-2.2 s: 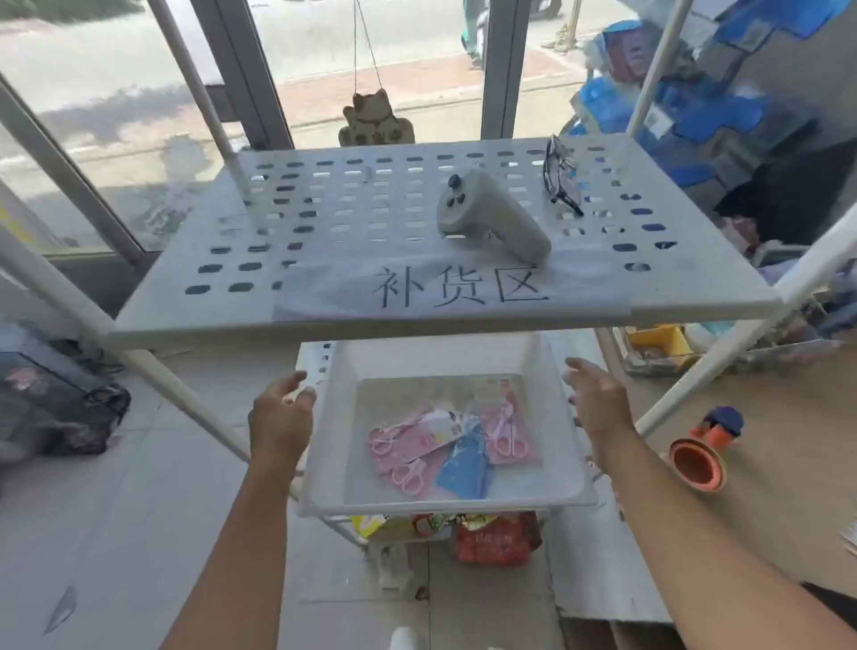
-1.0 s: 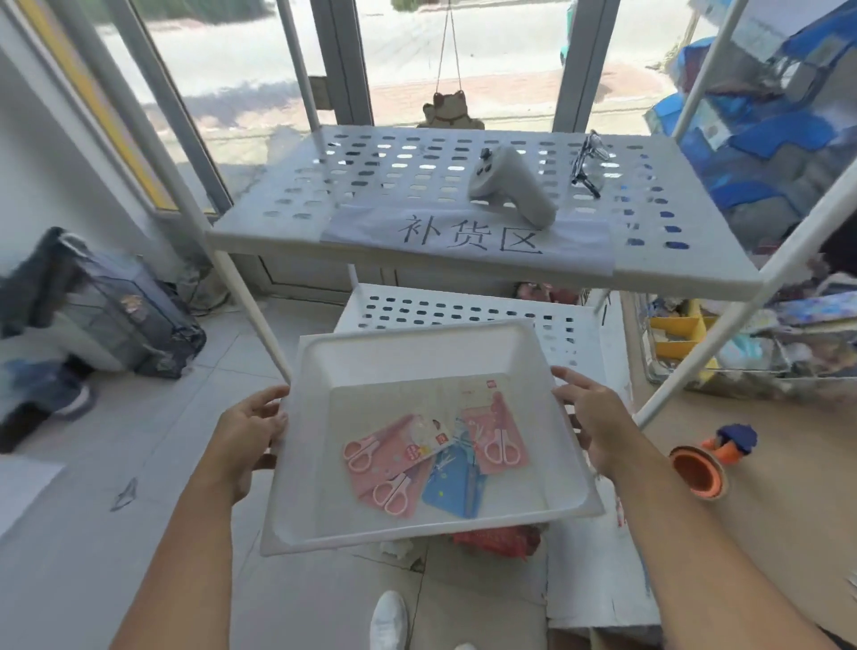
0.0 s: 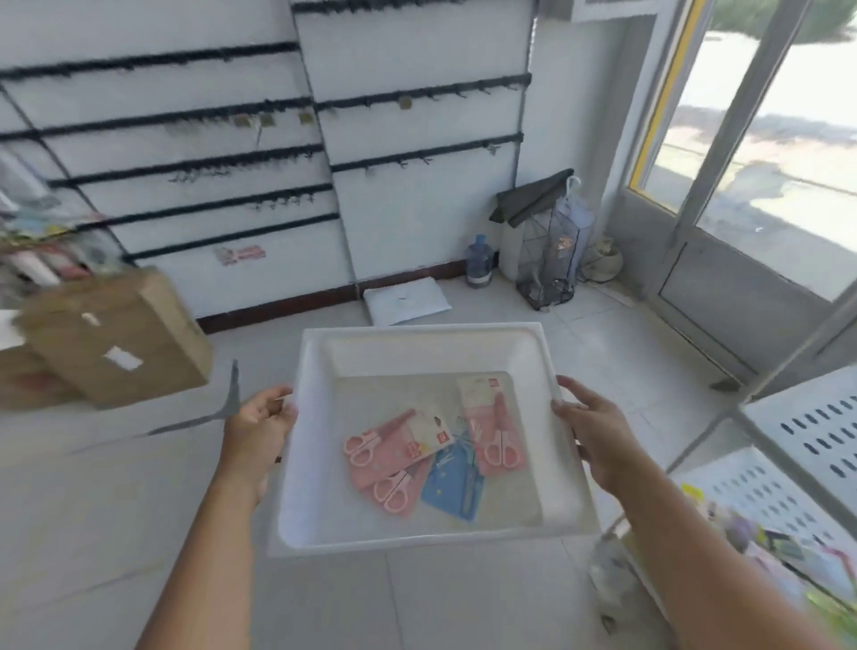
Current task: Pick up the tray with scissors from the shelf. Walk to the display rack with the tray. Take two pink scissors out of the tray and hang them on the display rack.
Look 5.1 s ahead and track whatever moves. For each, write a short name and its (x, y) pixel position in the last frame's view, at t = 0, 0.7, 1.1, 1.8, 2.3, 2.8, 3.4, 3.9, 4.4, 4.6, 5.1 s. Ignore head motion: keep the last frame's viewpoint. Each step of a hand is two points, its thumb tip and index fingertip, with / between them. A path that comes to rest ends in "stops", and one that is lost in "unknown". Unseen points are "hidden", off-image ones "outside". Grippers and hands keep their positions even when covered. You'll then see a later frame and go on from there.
white plastic tray: (431, 440) (236, 393) (163, 369) (21, 317) (1, 281) outside (51, 279) (76, 293) stops
pink scissors pack with star sticker: (396, 446) (200, 405) (131, 379) outside outside outside (11, 254) (37, 267) (40, 265) (40, 265) (74, 289)
pink scissors pack: (491, 423) (265, 344) (185, 317) (33, 272) (5, 234) outside (52, 238) (74, 257) (68, 251) (68, 251) (94, 273)
pink scissors pack: (403, 485) (223, 433) (156, 400) (4, 338) outside outside (12, 263) (35, 276) stops
blue scissors pack: (455, 477) (265, 402) (194, 371) (46, 319) (18, 277) outside (51, 271) (72, 286) stops
left hand: (294, 406)/(295, 386) (65, 432)/(61, 415) outside outside outside outside outside outside/(10, 271) (13, 267)/(21, 266) (32, 264)/(41, 267) (71, 295)/(71, 290)
right hand: (554, 403)/(552, 377) (308, 309)/(300, 297) (221, 285)/(212, 277) (85, 250)/(72, 247) (46, 217)/(40, 215) (36, 211)/(18, 203) (88, 237)/(91, 236) (100, 255)/(110, 254) (85, 245)/(90, 247) (77, 245)/(80, 255) (101, 269)/(109, 274)

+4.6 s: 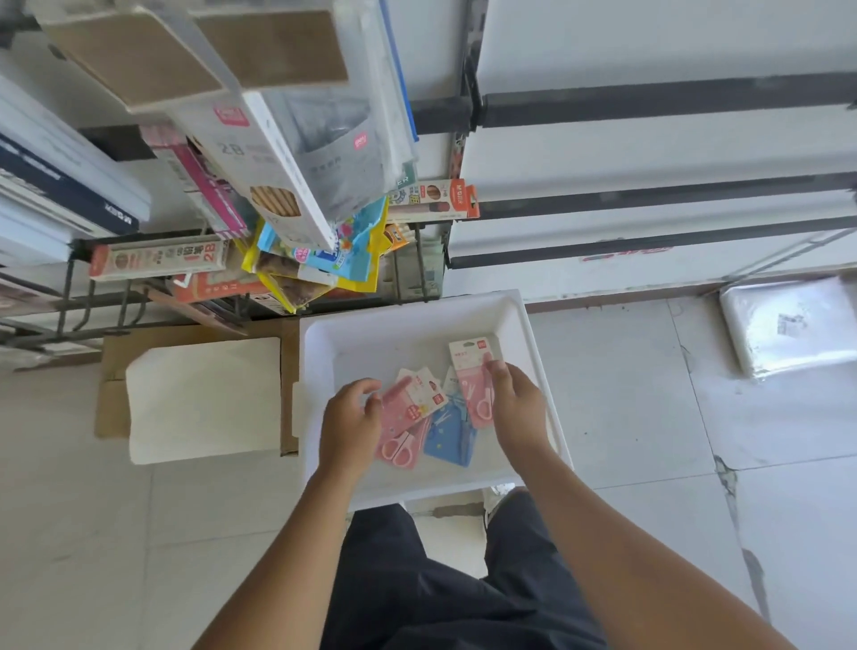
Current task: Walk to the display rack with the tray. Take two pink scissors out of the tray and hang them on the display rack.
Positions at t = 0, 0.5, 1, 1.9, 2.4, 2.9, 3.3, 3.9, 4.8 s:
pink scissors pack with star sticker: (406, 403) (415, 398) (392, 373) (379, 322) (505, 59) hidden hidden hidden hidden
pink scissors pack: (475, 381) (473, 379) (453, 378) (499, 326) outside hidden hidden hidden hidden
left hand: (375, 391)/(379, 382) (413, 412)/(392, 379) (390, 372)/(386, 368) (375, 335)/(379, 311) (479, 133)/(470, 64) unknown
right hand: (499, 362)/(481, 367) (491, 372)/(485, 366) (454, 404)/(469, 363) (527, 318)/(507, 333) outside unknown

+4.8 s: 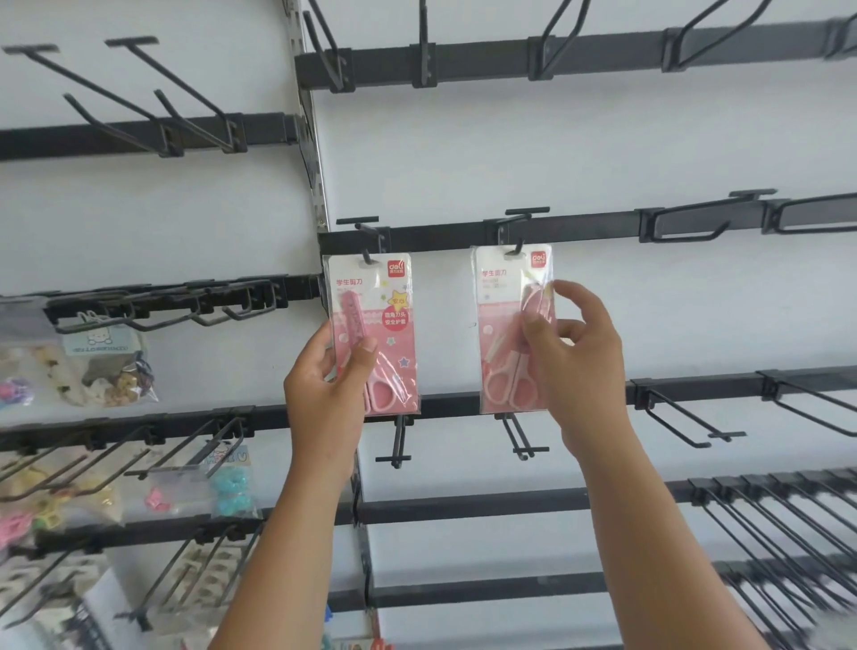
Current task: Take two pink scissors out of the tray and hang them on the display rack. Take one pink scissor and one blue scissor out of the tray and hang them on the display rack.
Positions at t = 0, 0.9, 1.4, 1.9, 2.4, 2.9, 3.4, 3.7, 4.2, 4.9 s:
pink scissors pack with star sticker: (374, 334) (391, 338) stops
left hand: (373, 341)/(362, 312) (319, 475)/(321, 453) (276, 624)/(280, 609) outside outside outside outside outside outside outside
right hand: (540, 295)/(552, 280) (443, 452)/(439, 422) (364, 610)/(370, 590) outside outside outside outside outside outside outside

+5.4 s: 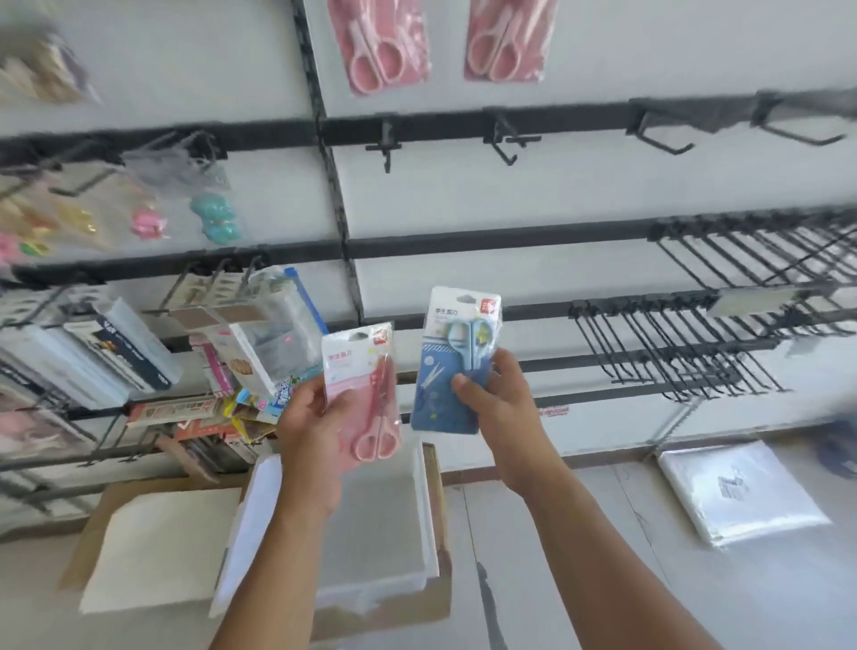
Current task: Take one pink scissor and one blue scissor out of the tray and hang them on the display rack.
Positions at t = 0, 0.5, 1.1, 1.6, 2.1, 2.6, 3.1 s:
pink scissors pack: (362, 394) (550, 256) (685, 51) outside outside outside outside
blue scissors pack: (455, 360) (673, 231) outside outside outside outside outside
left hand: (355, 395)/(353, 372) (533, 258)/(517, 220) (632, 80)/outside outside outside outside outside
right hand: (455, 380)/(462, 359) (662, 251)/(688, 214) (825, 49)/outside outside outside outside outside

